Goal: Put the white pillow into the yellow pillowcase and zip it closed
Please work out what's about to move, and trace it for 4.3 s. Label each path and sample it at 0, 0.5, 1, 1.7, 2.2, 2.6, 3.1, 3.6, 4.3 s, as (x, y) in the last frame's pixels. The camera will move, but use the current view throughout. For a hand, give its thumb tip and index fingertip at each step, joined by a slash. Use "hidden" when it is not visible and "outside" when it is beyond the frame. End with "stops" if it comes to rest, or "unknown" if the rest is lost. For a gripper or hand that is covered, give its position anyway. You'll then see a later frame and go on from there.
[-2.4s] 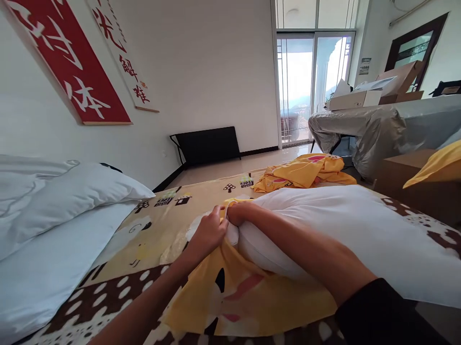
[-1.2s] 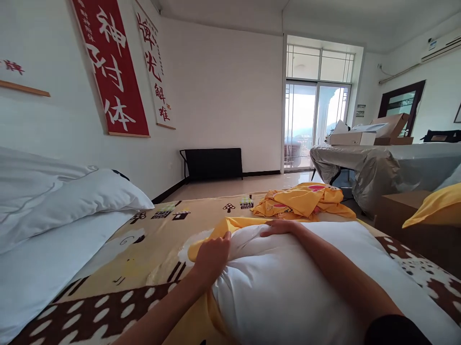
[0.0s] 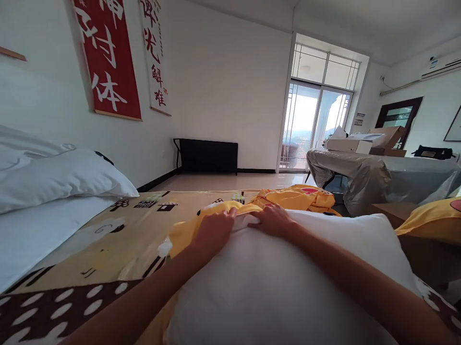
white pillow: (295, 278) (313, 250) (308, 255) (305, 253) (308, 244) (310, 245) (307, 242) (311, 244) (314, 242)
yellow cartoon pillowcase: (191, 235) (217, 233) (219, 225) (223, 224) (226, 240) (224, 230) (221, 234) (222, 232) (226, 234)
left hand: (225, 221)/(232, 214) (240, 226)/(243, 223) (222, 235)/(221, 235) (221, 233)/(219, 233) (223, 230)/(223, 231) (235, 228)/(232, 226) (231, 228)/(234, 231) (247, 240)/(249, 240) (272, 275)/(272, 270)
right hand: (248, 225)/(253, 217) (253, 249)/(254, 232) (236, 247)/(236, 232) (234, 249)/(231, 238) (253, 230)/(245, 224) (239, 243)/(239, 245) (250, 243)/(243, 229) (259, 233)/(249, 224) (271, 225)/(259, 219)

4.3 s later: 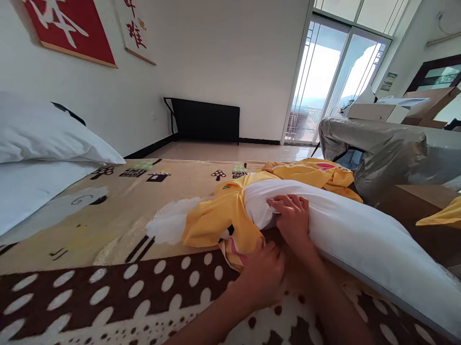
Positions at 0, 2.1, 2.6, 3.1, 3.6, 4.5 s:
white pillow: (346, 240) (330, 239) (331, 275) (324, 256) (336, 238) (341, 244)
yellow cartoon pillowcase: (223, 218) (224, 226) (237, 225) (245, 216) (233, 210) (224, 232)
right hand: (283, 210)/(266, 201) (279, 273)/(272, 264) (248, 216)/(252, 207) (258, 186)/(268, 185) (255, 198)/(255, 198) (251, 207)/(252, 205)

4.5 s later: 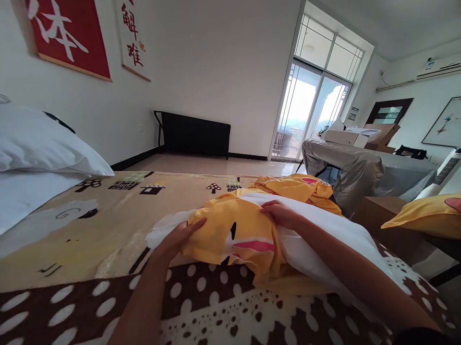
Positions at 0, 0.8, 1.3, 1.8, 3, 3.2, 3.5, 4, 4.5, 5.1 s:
white pillow: (328, 235) (315, 235) (316, 238) (304, 238) (306, 239) (304, 239) stops
yellow cartoon pillowcase: (234, 235) (225, 239) (240, 230) (235, 234) (235, 231) (235, 232) (235, 235) (236, 234) (235, 235) (233, 238)
left hand: (208, 220)/(206, 227) (186, 220)/(186, 222) (202, 214)/(200, 216) (191, 230)/(193, 224) (189, 224)/(187, 226) (190, 224)/(191, 224) (188, 229)/(186, 222) (185, 229)/(190, 224) (187, 230)/(189, 231) (171, 237)/(173, 231)
right hand: (258, 212)/(258, 210) (227, 214)/(225, 209) (194, 226)/(197, 225) (197, 229)/(194, 234) (195, 218)/(192, 223) (195, 219)/(192, 224) (195, 220)/(193, 224) (196, 217)/(194, 222) (190, 220)/(189, 224) (189, 219)/(189, 223)

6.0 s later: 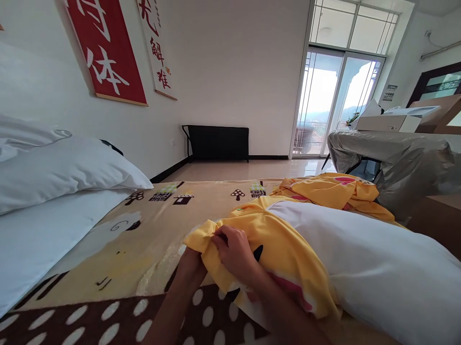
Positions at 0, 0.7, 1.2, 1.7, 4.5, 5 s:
white pillow: (357, 262) (359, 263) (360, 264) (363, 266) (370, 276) (382, 270)
left hand: (212, 239)/(212, 237) (203, 233)/(205, 240) (212, 243)/(212, 240) (207, 246)/(204, 255) (193, 230)/(186, 232) (292, 278)/(288, 304)
right hand: (214, 239)/(211, 242) (218, 233)/(216, 240) (212, 245)/(210, 251) (214, 242)/(212, 245) (292, 219)/(296, 220) (290, 231)/(289, 233)

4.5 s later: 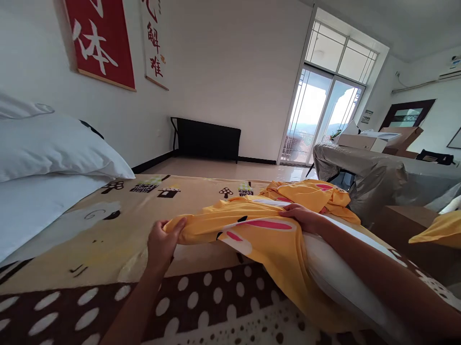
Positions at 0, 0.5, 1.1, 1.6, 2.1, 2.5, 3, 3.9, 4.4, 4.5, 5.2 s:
white pillow: (335, 259) (343, 255) (358, 267) (388, 277) (362, 277) (351, 270) (357, 272) (357, 270) (355, 274) (354, 274) (341, 267)
yellow cartoon pillowcase: (259, 240) (254, 244) (248, 249) (261, 224) (255, 244) (259, 231) (255, 234) (256, 226) (259, 224) (259, 226) (240, 235)
left hand: (186, 219)/(178, 221) (274, 262)/(269, 285) (285, 281)/(286, 297) (259, 219)/(253, 214) (252, 254)/(251, 259) (275, 258)/(268, 271) (293, 282)/(278, 303) (296, 254)/(291, 259) (310, 268)/(305, 276) (314, 270)/(306, 280) (270, 208)/(267, 212)
right hand: (278, 214)/(281, 215) (275, 224)/(274, 226) (277, 228)/(276, 231) (302, 255)/(292, 249) (280, 228)/(280, 233) (276, 214)/(276, 214) (279, 219)/(275, 220) (287, 214)/(290, 217) (286, 211)/(290, 214) (285, 213)/(290, 215) (282, 220)/(278, 220)

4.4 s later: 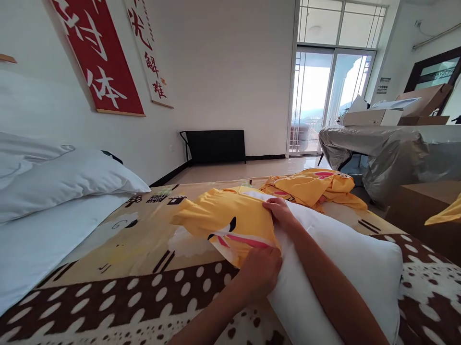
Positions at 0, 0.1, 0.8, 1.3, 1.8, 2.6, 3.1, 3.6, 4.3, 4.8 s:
white pillow: (328, 264) (328, 263) (322, 257) (316, 248) (286, 222) (291, 246) (295, 246) (309, 231) (326, 269) (306, 276)
yellow cartoon pillowcase: (230, 222) (230, 224) (222, 233) (194, 232) (191, 220) (156, 221) (172, 218) (188, 216) (166, 228) (163, 243)
left hand: (280, 260)/(277, 268) (280, 262)/(275, 271) (251, 205)/(251, 209) (217, 196)/(217, 216) (245, 248)/(238, 257) (219, 192)/(220, 193) unknown
right hand: (260, 206)/(265, 209) (262, 209)/(266, 210) (262, 215)/(261, 215) (247, 209)/(255, 211) (260, 246)/(264, 250) (252, 201)/(256, 191) (236, 231)/(227, 208) (256, 205)/(250, 200) (199, 167)/(203, 160) (160, 204)/(188, 202)

